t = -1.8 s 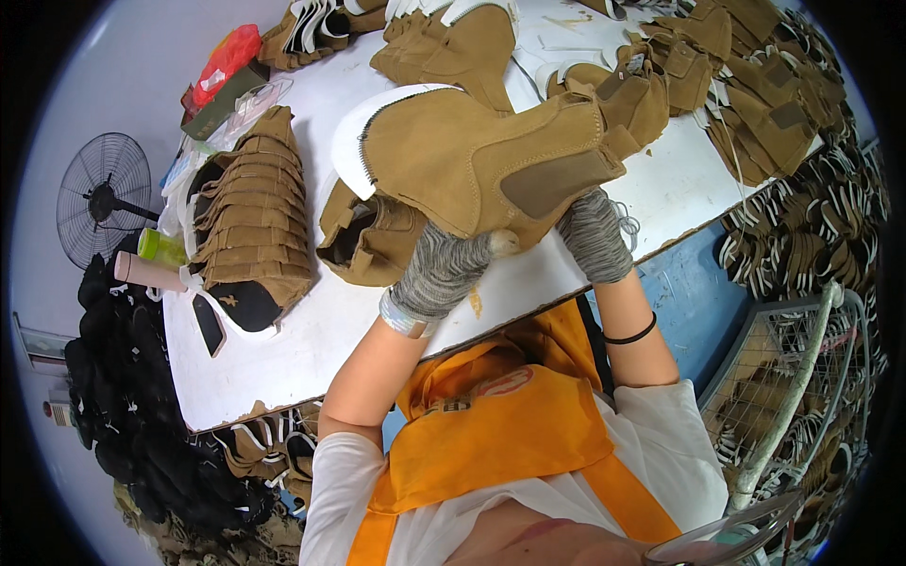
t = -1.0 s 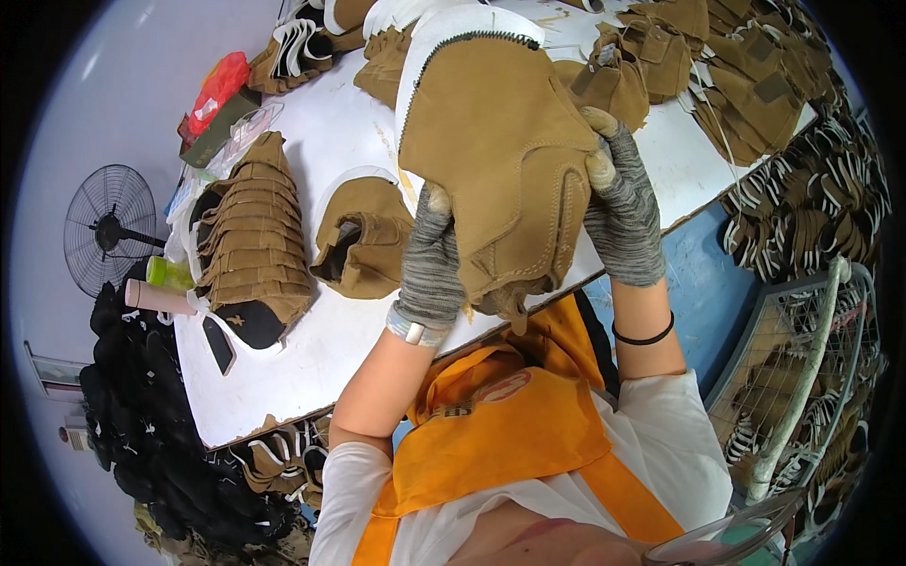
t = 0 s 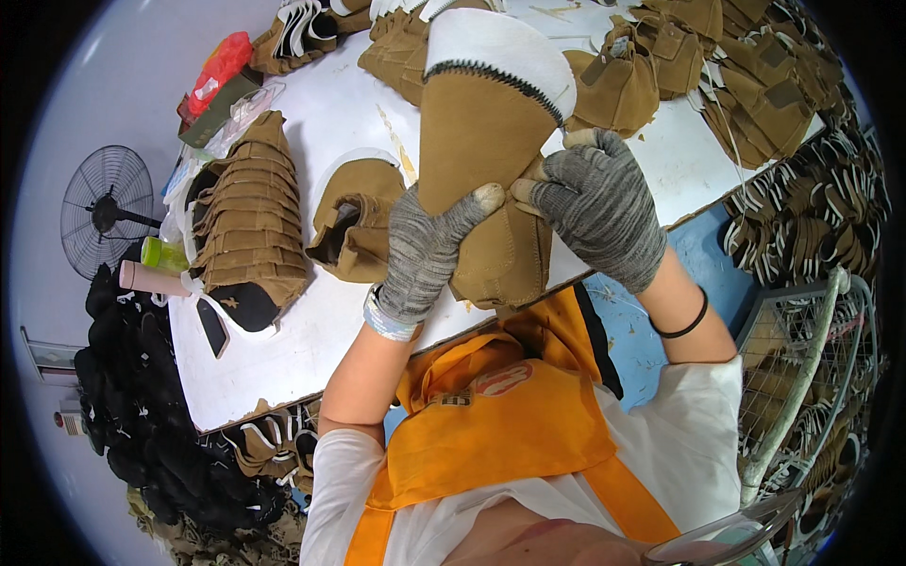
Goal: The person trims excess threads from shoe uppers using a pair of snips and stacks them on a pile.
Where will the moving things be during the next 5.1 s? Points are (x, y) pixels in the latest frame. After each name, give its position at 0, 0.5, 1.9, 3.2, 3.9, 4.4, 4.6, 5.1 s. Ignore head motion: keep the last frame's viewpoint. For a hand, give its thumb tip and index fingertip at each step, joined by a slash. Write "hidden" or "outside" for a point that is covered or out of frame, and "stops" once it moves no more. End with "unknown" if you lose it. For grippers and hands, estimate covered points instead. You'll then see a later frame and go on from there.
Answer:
brown suede boot upper: (488, 156) (487, 150) (484, 145) (453, 133) (455, 151) (510, 144) (540, 139) (385, 154)
left hand: (493, 190)/(483, 177) (496, 184)/(489, 172) (491, 179)/(479, 165) (436, 141)/(441, 126) (415, 158)/(455, 137) (503, 176)/(485, 144) (478, 186)/(465, 128) (288, 194)/(320, 147)
right hand: (542, 195)/(532, 190) (546, 195)/(540, 176) (541, 190)/(533, 180) (620, 183)/(625, 180) (542, 218)/(551, 159) (558, 183)/(562, 129) (614, 139)/(545, 118) (458, 129)/(439, 114)

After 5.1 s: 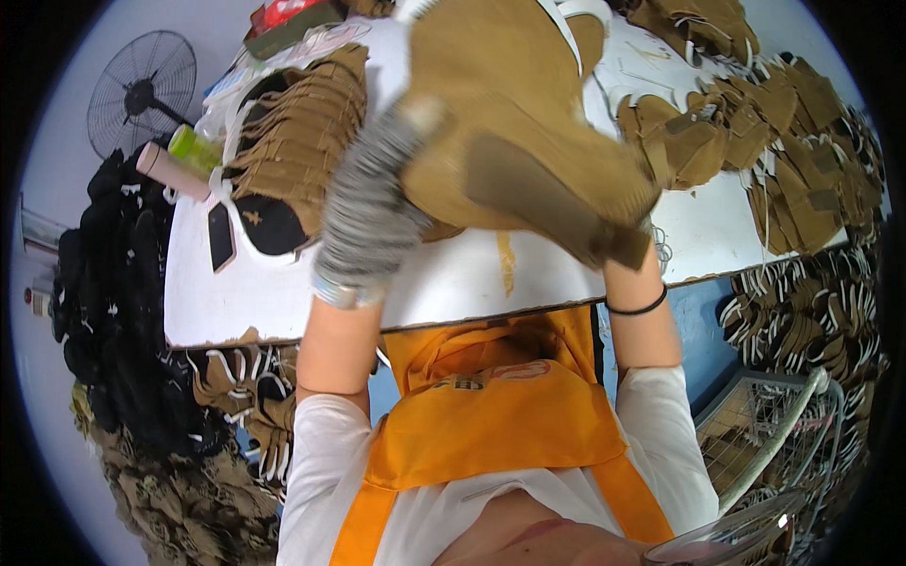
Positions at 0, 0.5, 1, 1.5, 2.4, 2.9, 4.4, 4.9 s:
brown suede boot upper: (517, 120) (414, 174) (425, 183) (429, 180) (428, 176) (453, 161) stops
brown suede boot upper: (544, 61) (544, 61) (544, 61) (544, 61) (583, 53) (649, 126) (572, 137) (560, 125)
left hand: (422, 114)/(451, 87) (347, 193)/(360, 183) (365, 207)/(355, 184) (451, 186)/(413, 123) (434, 184)/(400, 141) (492, 196)/(471, 145) (559, 193)/(573, 158) (552, 179)/(562, 138)
right hand: (574, 127)/(552, 106) (459, 127)/(461, 147) (481, 136)/(493, 138) (437, 132)/(413, 129) (642, 44)/(638, 34) (727, 144)/(721, 126) (669, 232)/(675, 200) (708, 208)/(704, 196)

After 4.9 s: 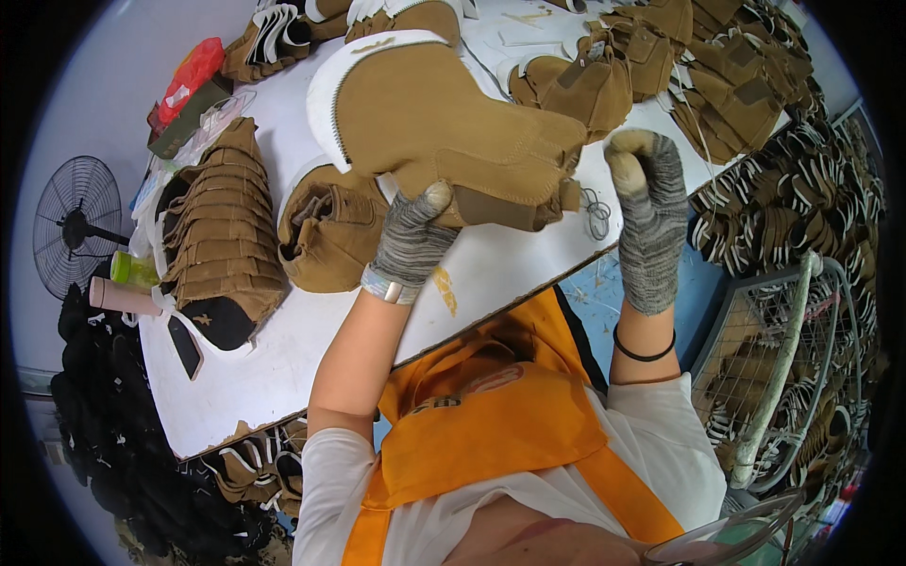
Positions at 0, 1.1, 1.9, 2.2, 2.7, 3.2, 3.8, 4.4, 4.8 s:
brown suede boot upper: (439, 130) (456, 142) (455, 142) (447, 147) (460, 180) (470, 172) (474, 118) (309, 199) (349, 215)
left hand: (445, 189)/(451, 140) (397, 163)/(459, 140) (435, 189)/(458, 153) (392, 175)/(448, 147) (388, 170)/(446, 131) (392, 165)/(439, 128) (361, 163)/(402, 123) (247, 249)/(259, 232) (285, 252)/(275, 237)
right hand: (619, 156)/(614, 143) (555, 190)/(527, 205) (507, 275)/(550, 156) (513, 247)/(532, 164) (549, 220)/(527, 175) (579, 182)/(542, 159) (570, 133)/(531, 113) (360, 157)/(350, 169) (400, 192)/(408, 197)

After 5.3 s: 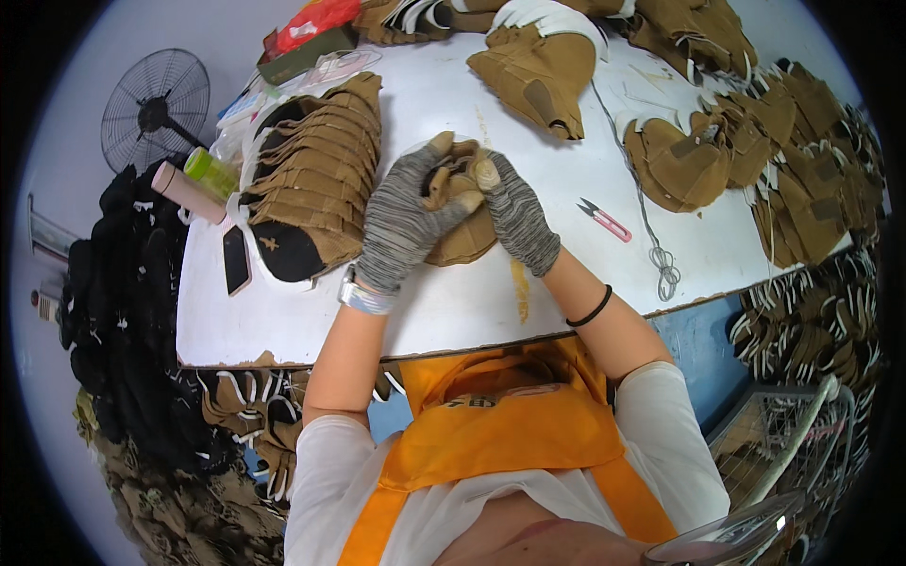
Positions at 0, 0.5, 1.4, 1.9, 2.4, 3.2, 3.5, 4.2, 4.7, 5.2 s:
brown suede boot upper: (456, 205) (456, 203) (433, 178) stops
brown suede boot upper: (545, 74) (547, 70) (589, 113) (675, 145) (655, 129) (573, 186) (565, 189) (572, 180) (562, 176) (556, 164)
brown suede boot upper: hidden hidden hidden (568, 126) (576, 117) (591, 99) stops
left hand: (475, 202)/(446, 142) (473, 215)/(440, 157) (554, 199)/(525, 153) (547, 137)/(547, 134) (571, 170)/(579, 150) (506, 173)/(541, 173) (494, 170)/(532, 168) (518, 195)/(535, 168) (485, 170)/(529, 162) (468, 173)/(506, 172)
right hand: (476, 162)/(461, 151) (557, 132)/(568, 104) (652, 136)/(647, 127) (727, 188)/(724, 174) (691, 215)/(691, 206) (644, 189)/(622, 205) (673, 181)/(644, 173) (628, 266)/(597, 286) (586, 277)/(557, 289) (563, 257)/(542, 240)

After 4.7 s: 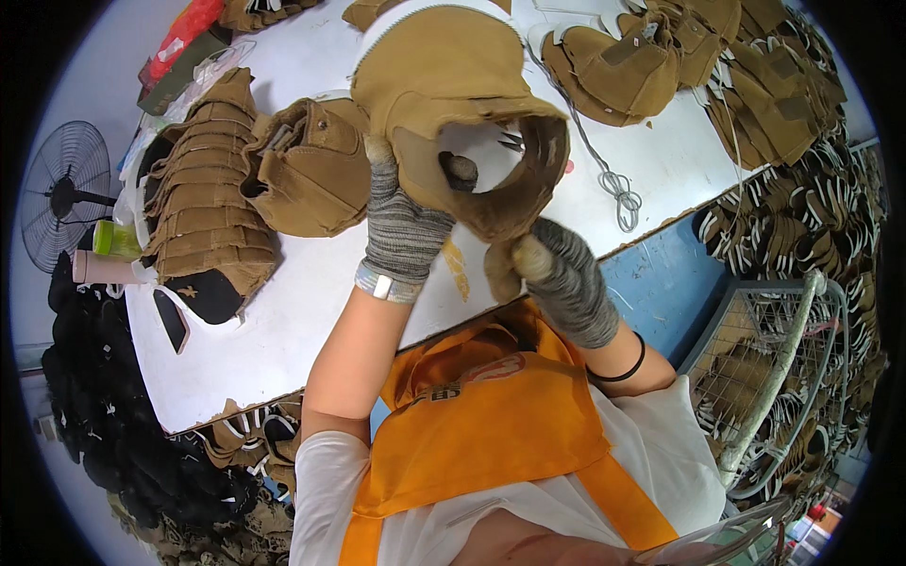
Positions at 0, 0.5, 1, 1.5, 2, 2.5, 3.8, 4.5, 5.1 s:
brown suede boot upper: (456, 120) (447, 107) (476, 110) (480, 122) (446, 144) (444, 145) (455, 104) (467, 121) (460, 116)
pink thread snips: (515, 143) (515, 143) (515, 143) hidden hidden hidden hidden (561, 165) (559, 155)
left hand: (364, 139)/(421, 109) (352, 145)/(396, 130) (448, 165)/(486, 119) (498, 197)/(500, 150) (349, 148)/(454, 118) (337, 161)/(443, 120) (497, 199)/(476, 136) (481, 176)/(475, 124) (500, 190)/(469, 127)
right hand: (520, 247)/(489, 263) (482, 230)/(453, 209) (535, 202)/(624, 108) (550, 182)/(574, 136) (489, 264)/(497, 234) (484, 254)/(491, 237) (516, 199)/(519, 181) (567, 161)/(572, 143) (521, 159)/(538, 141)

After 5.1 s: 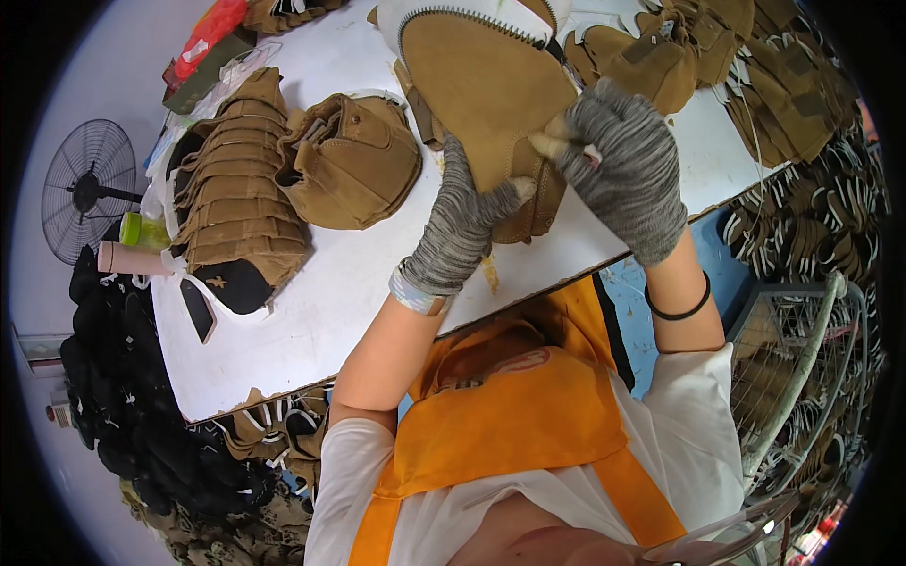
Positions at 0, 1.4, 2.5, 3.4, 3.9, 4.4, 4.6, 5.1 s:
brown suede boot upper: (488, 113) (454, 129) (479, 120) (334, 162) (362, 160) (351, 153) (366, 143) (366, 143)
brown suede boot upper: (531, 17) (531, 17) (531, 17) (531, 17) (531, 17) (492, 56) (497, 42) (506, 128)
left hand: (527, 185)/(497, 125) (393, 160)/(453, 117) (381, 191)/(358, 137) (283, 179)/(246, 160) (337, 112)/(308, 84) (309, 129)/(280, 105) (350, 150)/(304, 108) (505, 187)/(498, 147)
right hand: (548, 154)/(563, 136) (584, 161)/(599, 156) (618, 70)/(541, 46) (388, 56)/(397, 39) (338, 112)/(346, 83) (498, 141)/(494, 85) (541, 105)/(529, 71) (608, 183)/(597, 158)

